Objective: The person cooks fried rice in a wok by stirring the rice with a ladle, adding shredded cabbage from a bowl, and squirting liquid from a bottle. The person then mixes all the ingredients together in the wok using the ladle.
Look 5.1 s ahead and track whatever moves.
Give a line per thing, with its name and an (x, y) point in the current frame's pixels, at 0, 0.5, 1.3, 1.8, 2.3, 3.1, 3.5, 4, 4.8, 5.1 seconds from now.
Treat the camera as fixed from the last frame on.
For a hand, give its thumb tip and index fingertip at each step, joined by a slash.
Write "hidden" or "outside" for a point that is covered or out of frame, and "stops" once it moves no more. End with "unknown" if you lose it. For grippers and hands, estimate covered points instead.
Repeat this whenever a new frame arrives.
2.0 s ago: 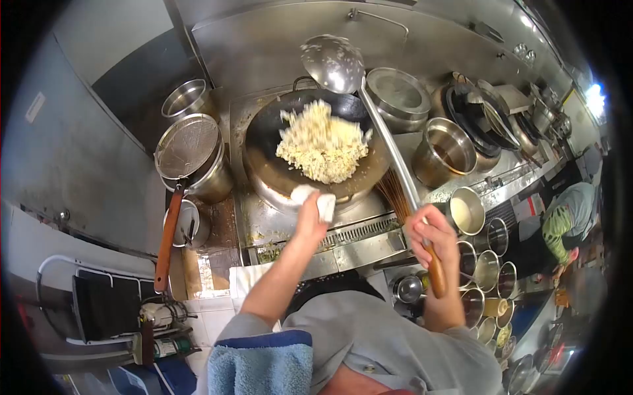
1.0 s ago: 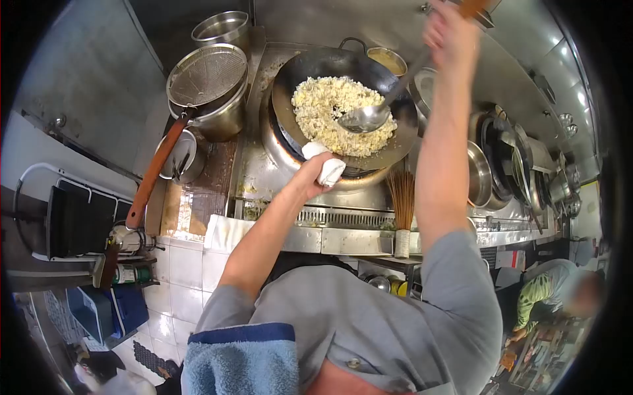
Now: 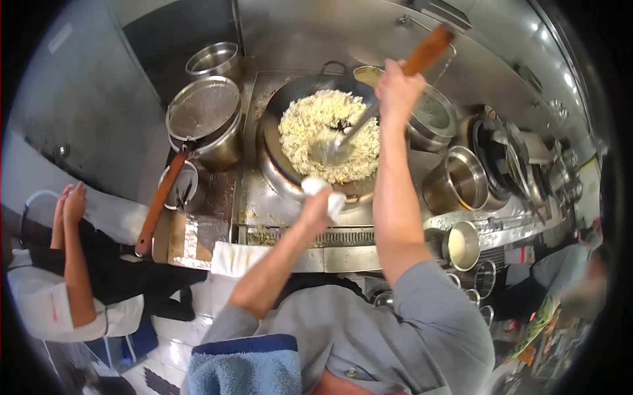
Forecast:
large black wok: (330, 135) (334, 167) (331, 128) (328, 126) (327, 126) (330, 126) (329, 142) (340, 156) (336, 127) (334, 128)
metal ladle with wooden handle: (376, 107) (410, 93) (379, 94) (361, 74) (355, 106) (392, 77) (383, 92) (420, 114) (400, 93) (398, 70)
small folded white cloth: (325, 195) (322, 256) (314, 182) (314, 184) (314, 183) (313, 183) (322, 215) (323, 230) (316, 183) (316, 183)
left hand: (330, 188)/(333, 189) (330, 242)/(329, 232) (321, 174)/(324, 178) (323, 174)/(326, 179) (320, 175)/(324, 183) (321, 176)/(324, 181) (327, 209)/(329, 207) (327, 221)/(330, 218) (323, 176)/(326, 178) (323, 178)/(326, 181)
right hand: (389, 62)/(391, 71) (424, 35)/(430, 51) (387, 48)/(388, 59) (370, 33)/(374, 39) (363, 66)/(367, 82) (416, 42)/(420, 54) (402, 45)/(404, 56) (432, 60)/(437, 77) (401, 47)/(411, 61) (406, 29)/(407, 40)

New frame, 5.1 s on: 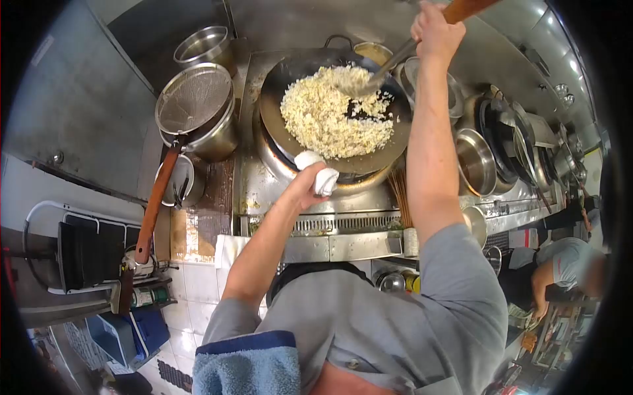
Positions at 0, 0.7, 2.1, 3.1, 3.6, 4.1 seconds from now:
metal ladle with wooden handle: (407, 49) (373, 84) (381, 87) (432, 28) (384, 81) (383, 95)
right hand: (415, 5)/(417, 18) (375, 51)/(383, 68) (398, 38)/(398, 48) unknown

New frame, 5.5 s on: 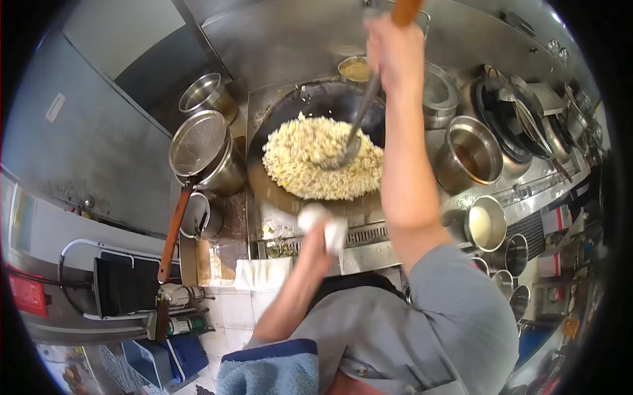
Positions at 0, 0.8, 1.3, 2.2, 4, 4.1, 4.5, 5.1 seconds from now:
large black wok: (324, 153) (317, 146) (342, 156) (348, 163) hidden hidden (357, 159) (343, 138)
metal ladle with wooden handle: (373, 89) (361, 129) (390, 200) stops
small folded white cloth: (324, 226) (310, 206) (315, 194) (330, 195) hidden hidden (322, 187) (328, 195)
squeeze bottle of amber liquid: hidden hidden (500, 332) (500, 332) (500, 332) (500, 332) (498, 335) (566, 270)
left hand: (327, 218)/(331, 214) (316, 208)/(320, 206) (313, 180)/(325, 183) (328, 178)/(337, 187) unknown
right hand: (367, 32)/(370, 43) (348, 101)/(346, 117) (382, 309)/(394, 304) outside unknown

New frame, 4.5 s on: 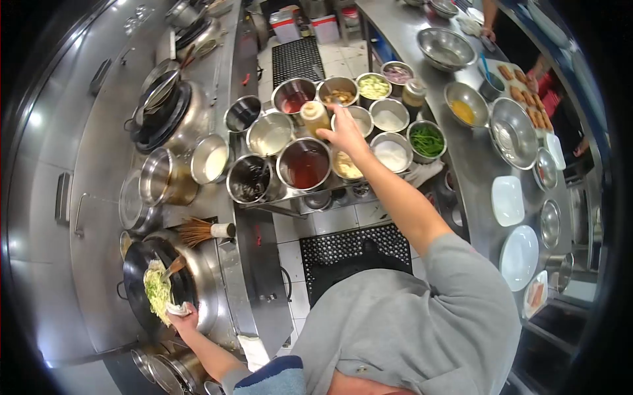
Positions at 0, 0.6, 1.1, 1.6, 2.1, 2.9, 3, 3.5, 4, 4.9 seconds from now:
large black wok: (158, 284) (147, 291) (145, 303) (149, 281) (147, 288) (145, 291) (148, 285) (146, 284) (146, 298) (146, 305)
metal ladle with wooden handle: (168, 274) (168, 274) (168, 274) (168, 274) (168, 274) (168, 274) (168, 274) (168, 274) (166, 278) (156, 282)
squeeze bottle of amber liquid: (316, 120) (168, 105) (133, 246) (293, 103) (176, 163) (171, 158) (228, 109) (303, 116) (285, 131) (285, 131)
left hand: (167, 304)/(175, 301) (173, 307)/(176, 300) (171, 308)/(175, 301) (169, 308)/(174, 301) (169, 310)/(174, 302) (170, 310)/(176, 301) (168, 309)/(174, 301) (170, 307)/(172, 301) (173, 306)/(174, 302) (180, 310)/(180, 307)
right hand: (325, 133)/(334, 110) (155, 143)/(134, 110) (131, 264)/(116, 254) (274, 119)/(277, 80) (178, 180)/(150, 157) (172, 173)/(158, 139) (224, 124)/(224, 88) (301, 119)/(310, 96) (158, 265)/(165, 274) (166, 276)/(157, 274)

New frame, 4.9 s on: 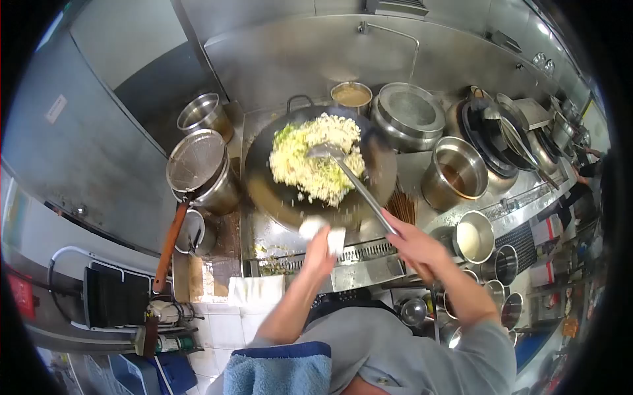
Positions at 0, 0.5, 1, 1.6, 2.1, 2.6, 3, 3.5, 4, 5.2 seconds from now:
large black wok: (320, 165) (333, 171) (330, 189) (317, 156) (322, 154) (330, 173) (326, 178) (324, 186) (322, 151) (337, 160)
metal ladle with wooden handle: (368, 197) (379, 215) (393, 202) (382, 179) (362, 185) (394, 223) (372, 208) (385, 198) (391, 168) (371, 203)
small folded white cloth: (325, 234) (325, 236) (330, 263) (312, 210) (312, 211) (324, 249) (325, 247) (326, 261) (311, 211) (332, 227)
left hand: (326, 225)/(331, 225) (325, 227)/(327, 229) (330, 249)/(332, 246) (314, 203)/(318, 205) (313, 202)/(321, 208) (323, 229)/(328, 229) (326, 233)/(330, 234) (328, 243)/(330, 240) (314, 204)/(320, 208) (332, 225)/(337, 227)
right hand: (399, 244)/(391, 217) (411, 267)/(401, 264) (420, 257)/(414, 254) (399, 217)/(397, 219) (378, 212)/(375, 215) (421, 253)/(415, 259) (396, 259)/(391, 258) (413, 254)/(408, 254) (392, 222)/(386, 223) (403, 242)/(396, 239)

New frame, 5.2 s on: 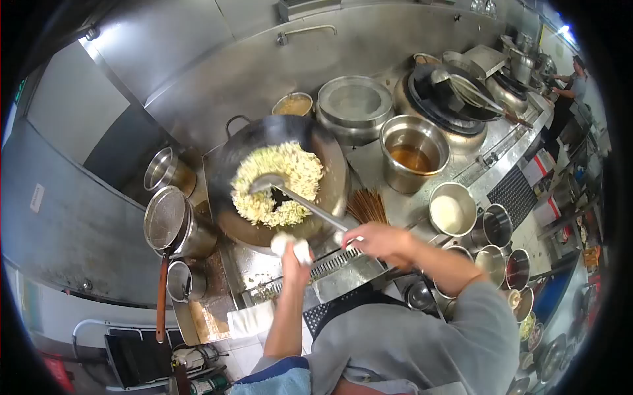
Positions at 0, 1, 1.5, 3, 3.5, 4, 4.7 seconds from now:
large black wok: (279, 183) (257, 190) (254, 190) (261, 211) (263, 198) (256, 188) (255, 188)
metal ladle with wooden handle: (322, 214) (303, 205) (223, 126) (247, 138) (262, 186) (233, 154) (236, 156)
small folded white cloth: (293, 247) (269, 237) (273, 237) (285, 278) (278, 254) (267, 237) (267, 238)
left hand: (292, 246)/(298, 245) (269, 229)/(274, 230) (271, 228)/(278, 228) (282, 261)/(284, 258) (284, 256)/(286, 252) (267, 228)/(270, 229) (268, 228)/(274, 229)
right hand: (356, 246)/(349, 245) (350, 245)/(339, 235) (203, 72)/(224, 82) (238, 83)/(241, 92) (237, 128)/(245, 138) (204, 94)/(209, 104) (202, 89)/(210, 97)

